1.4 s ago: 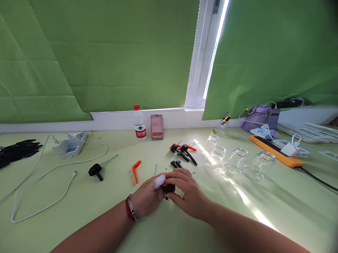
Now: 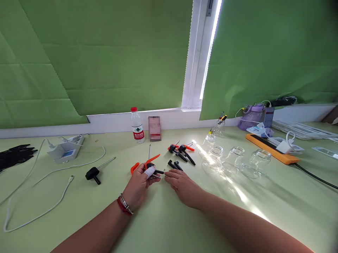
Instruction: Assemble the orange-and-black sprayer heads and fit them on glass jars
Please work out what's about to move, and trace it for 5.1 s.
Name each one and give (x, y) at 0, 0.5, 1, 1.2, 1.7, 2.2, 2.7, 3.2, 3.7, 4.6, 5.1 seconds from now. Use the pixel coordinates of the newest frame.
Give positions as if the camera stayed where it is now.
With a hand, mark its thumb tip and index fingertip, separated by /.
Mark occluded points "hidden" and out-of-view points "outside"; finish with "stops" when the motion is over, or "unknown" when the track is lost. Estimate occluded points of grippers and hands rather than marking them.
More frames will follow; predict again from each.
black sprayer head with orange trigger: (150, 167) (149, 167) (150, 167) (150, 167) (153, 168) (155, 170) (155, 173) (155, 174) (159, 172) (160, 172) (161, 175)
black plastic tube: (172, 165) (174, 164) (175, 172) (177, 173) (177, 178) (174, 181) (174, 182) (173, 183) (169, 192) (172, 196) (171, 196)
left hand: (155, 167)/(154, 167) (154, 167)/(153, 167) (154, 167)/(153, 167) (154, 167)/(153, 167) (157, 169)/(156, 169) (160, 172)/(159, 170) (163, 183)/(161, 169) (163, 182)/(162, 171) (164, 191)/(159, 162) (173, 210)/(167, 164) (174, 211)/(167, 166)
right hand: (174, 184)/(163, 181) (180, 177)/(174, 176) (181, 175)/(176, 175) (183, 176)/(177, 173) (182, 181)/(177, 178) (175, 185)/(175, 183) (174, 184)/(176, 184) (173, 187)/(176, 188) (167, 197)/(168, 194) (165, 195)/(167, 193) (165, 193)/(167, 193)

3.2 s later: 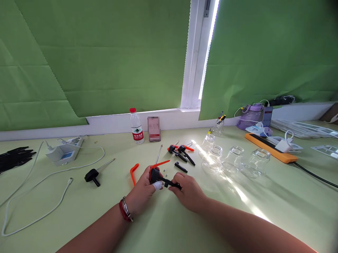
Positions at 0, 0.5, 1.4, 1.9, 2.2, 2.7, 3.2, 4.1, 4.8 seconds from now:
black sprayer head with orange trigger: (155, 175) (159, 173) (160, 173) (160, 176) (163, 185) (161, 197) (161, 199) (163, 201) (164, 203)
black plastic tube: (173, 184) (169, 194) (170, 199) (171, 198) (169, 198) hidden hidden hidden hidden
small metal screw: (166, 176) (166, 176) hidden hidden hidden hidden hidden (167, 189) hidden
left hand: (163, 183)/(162, 172) (164, 192)/(159, 163) (173, 211)/(166, 165) (174, 212)/(167, 167) (173, 207)/(167, 170) (163, 185)/(167, 180) (163, 184)/(169, 181) (168, 188)/(173, 185) (170, 190)/(173, 188)
right hand: (173, 187)/(176, 189) (167, 198)/(168, 195) (165, 196)/(167, 194) (164, 195)/(167, 194) (165, 192)/(165, 195) (173, 183)/(167, 184) (172, 183)/(169, 187) (167, 191)/(166, 190) (166, 201)/(167, 196)

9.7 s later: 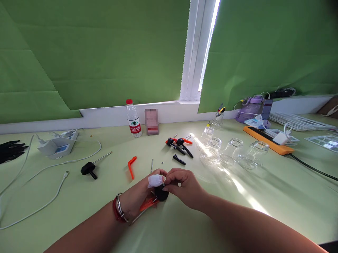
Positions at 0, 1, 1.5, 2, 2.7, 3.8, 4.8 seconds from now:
black sprayer head with orange trigger: (161, 193) (161, 191) (161, 192) (161, 194) (159, 184) stops
left hand: (165, 178)/(167, 180) (164, 174)/(169, 179) (164, 173)/(168, 179) (167, 180)/(170, 178) (169, 204)/(166, 168) (175, 206)/(164, 168) (175, 207)/(164, 167)

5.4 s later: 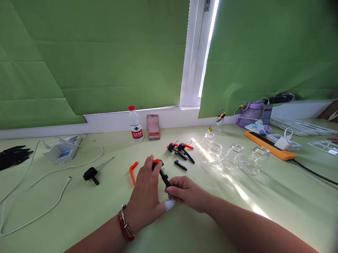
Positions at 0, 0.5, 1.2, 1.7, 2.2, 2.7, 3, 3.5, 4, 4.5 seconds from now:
black sprayer head with orange trigger: (157, 166) (185, 140) (186, 148) stops
black plastic tube: (167, 183) (191, 152) (190, 157) (191, 158) stops
black sprayer head with metal nozzle: (90, 174) (90, 174) (90, 174) (90, 174) hidden hidden hidden (160, 187) (153, 183) (153, 182)
orange trigger lever: (132, 170) (132, 170) (132, 170) (132, 170) (132, 170) (132, 170) (134, 174) (166, 183) (183, 154) (175, 159)
left hand: (170, 195)/(163, 164) (162, 192)/(160, 170) (163, 194)/(160, 178) (162, 194)/(159, 175) (111, 162)/(105, 159) (130, 167)/(129, 171) (134, 169)/(133, 173) (162, 186)/(165, 185) (156, 177)/(160, 169) (154, 176)/(161, 169)
right hand: (168, 188)/(171, 195) (191, 155)/(189, 157) (192, 162)/(192, 165) (188, 163)/(186, 161) (183, 167)/(180, 167) (182, 168)/(179, 169) (181, 169)/(178, 169) (163, 206)/(161, 209) (180, 164)/(178, 166) (181, 169)/(177, 171)

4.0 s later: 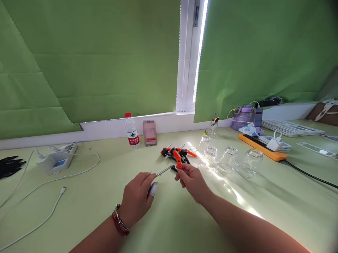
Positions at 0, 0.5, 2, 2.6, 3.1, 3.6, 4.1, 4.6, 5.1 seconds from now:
black sprayer head with metal nozzle: (149, 190) (149, 188) (149, 184) (149, 188) (132, 174) (135, 177) (150, 186) (160, 195) (159, 198)
orange trigger lever: (178, 160) (170, 165) (163, 175) (158, 181) (138, 165) (142, 169) (157, 179) (165, 187) (160, 190)
thin metal pin: (151, 178) (151, 178) (151, 178) (151, 178) (151, 178) (147, 191) (155, 186) (165, 180) hidden
left hand: (152, 184)/(157, 175) (151, 182)/(158, 175) (159, 185)/(157, 178) (148, 175)/(158, 178) (133, 165)/(136, 166) (137, 167)/(141, 168) (151, 174)/(158, 179) (159, 182)/(166, 187) (159, 184)/(164, 192)
right hand: (177, 170)/(175, 171) (178, 175)/(174, 177) (175, 184)/(176, 190) (171, 188)/(169, 190) (164, 198)/(153, 190) (156, 212)/(148, 206) (154, 243)/(157, 248) (166, 176)/(163, 173) (162, 186)/(156, 187)

